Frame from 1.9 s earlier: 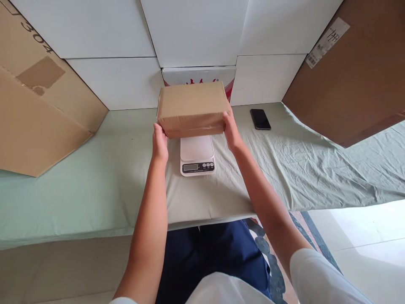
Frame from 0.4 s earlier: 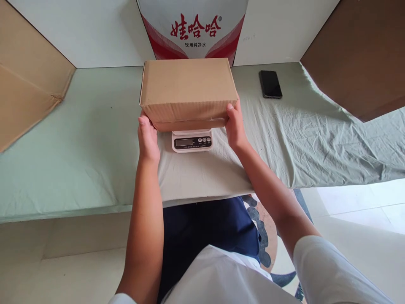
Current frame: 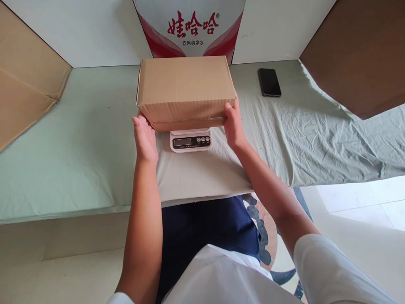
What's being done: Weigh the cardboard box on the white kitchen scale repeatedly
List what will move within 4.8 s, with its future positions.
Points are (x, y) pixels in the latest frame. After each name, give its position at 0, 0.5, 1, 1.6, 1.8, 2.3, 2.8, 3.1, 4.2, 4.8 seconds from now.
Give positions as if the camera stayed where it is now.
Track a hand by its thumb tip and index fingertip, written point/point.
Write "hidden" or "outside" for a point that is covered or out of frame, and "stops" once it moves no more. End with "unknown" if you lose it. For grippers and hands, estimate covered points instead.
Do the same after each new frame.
small brown cardboard box: (186, 92) (186, 92) (186, 93) (186, 93) (186, 93) (186, 93) (186, 93) (186, 93) (186, 92) (181, 54)
left hand: (128, 120)/(151, 98) (127, 120)/(150, 98) (122, 121)/(137, 94) (122, 121)/(138, 97) (125, 123)/(144, 99) (128, 123)/(144, 99) (127, 122)/(140, 97) (125, 123)/(138, 97) (134, 122)/(149, 101) (132, 77)/(147, 69)
right hand: (227, 102)/(229, 76) (228, 102)/(227, 78) (246, 96)/(242, 78) (244, 98)/(239, 81) (241, 98)/(235, 83) (239, 97)/(229, 86) (238, 97)/(228, 87) (238, 97)/(227, 85) (241, 96)/(227, 83) (232, 56)/(224, 45)

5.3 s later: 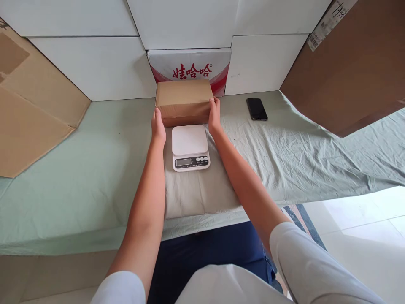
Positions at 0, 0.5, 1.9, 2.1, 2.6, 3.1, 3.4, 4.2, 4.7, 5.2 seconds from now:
small brown cardboard box: (185, 103) (185, 104) (185, 104) (185, 104) (184, 102) (183, 104) (187, 118) (187, 124) stops
left hand: (154, 108)/(162, 105) (123, 109)/(131, 107) (141, 105)/(148, 102) (145, 105)/(152, 102) (151, 106)/(163, 105) (137, 135)/(151, 115) (148, 154)/(156, 131) (152, 150)/(157, 131) (151, 150)/(157, 130) (148, 150)/(150, 129)
right hand: (214, 93)/(210, 95) (227, 95)/(224, 93) (214, 101)/(209, 103) (213, 101)/(209, 100) (210, 100)/(204, 101) (216, 116)/(217, 96) (219, 136)/(224, 112) (217, 137)/(222, 113) (216, 137)/(222, 114) (223, 134)/(229, 112)

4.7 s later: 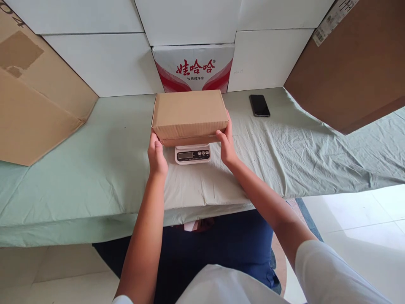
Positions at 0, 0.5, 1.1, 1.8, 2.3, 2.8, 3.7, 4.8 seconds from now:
small brown cardboard box: (190, 117) (189, 117) (190, 117) (190, 117) (190, 117) (190, 117) (191, 117) (189, 82)
left hand: (155, 142)/(161, 124) (152, 142)/(154, 122) (144, 140)/(145, 123) (146, 140)/(148, 122) (146, 139)/(148, 121) (146, 138)/(147, 120) (152, 140)/(154, 123) (149, 91)/(162, 93)
right hand: (218, 130)/(223, 108) (224, 127)/(231, 107) (233, 123)/(239, 108) (233, 123)/(235, 110) (234, 123)/(237, 109) (235, 122)/(236, 111) (229, 129)/(230, 113) (220, 94)/(223, 79)

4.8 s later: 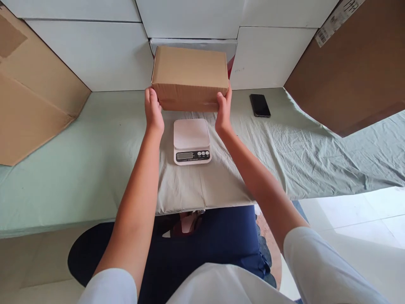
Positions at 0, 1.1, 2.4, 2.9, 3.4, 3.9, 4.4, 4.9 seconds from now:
small brown cardboard box: (190, 79) (188, 97) (187, 98) (188, 97) (185, 98) (188, 112) stops
left hand: (147, 88)/(161, 90) (124, 101)/(132, 99) (151, 100)/(160, 100) unknown
right hand: (222, 93)/(225, 77) (229, 96)/(230, 90) (213, 100)/(209, 97) (213, 98)/(210, 92) (217, 116)/(220, 94) (220, 128)/(220, 108) stops

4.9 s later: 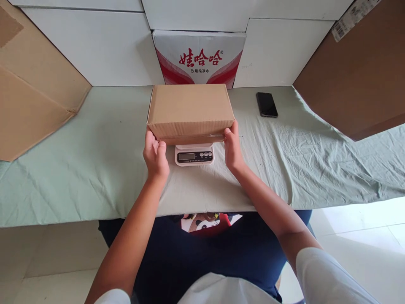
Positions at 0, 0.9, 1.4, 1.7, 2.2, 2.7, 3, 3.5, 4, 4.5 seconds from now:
small brown cardboard box: (190, 113) (191, 113) (192, 114) (192, 114) (192, 114) (192, 114) (192, 114) (192, 114) (190, 81) (190, 92)
left hand: (164, 142)/(161, 122) (165, 142)/(159, 119) (156, 142)/(144, 118) (145, 140)/(138, 121) (144, 137)/(139, 119) (149, 138)/(147, 119) (151, 140)/(150, 119) (156, 141)/(159, 122) (152, 99)/(161, 94) (161, 100)/(168, 102)
right hand: (225, 128)/(225, 109) (227, 129)/(227, 109) (232, 127)/(235, 109) (234, 126)/(237, 110) (235, 124)/(236, 111) (233, 125)/(229, 113) (232, 125)/(229, 112) (228, 127)/(224, 112) (226, 95)/(226, 77) (214, 94)/(215, 84)

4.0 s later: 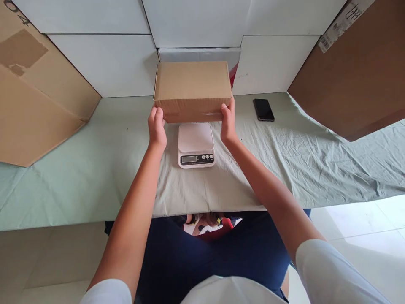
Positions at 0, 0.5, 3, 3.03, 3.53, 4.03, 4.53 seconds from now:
small brown cardboard box: (192, 91) (191, 101) (193, 103) (193, 102) (194, 104) (197, 120) (195, 121)
left hand: (158, 108)/(166, 103) (166, 108)/(171, 110) (162, 109)/(172, 106) (162, 109)/(171, 105) (155, 135)/(163, 115) (156, 148)/(167, 128) (158, 148)/(167, 129)
right hand: (225, 103)/(224, 86) (214, 102)/(214, 93) unknown

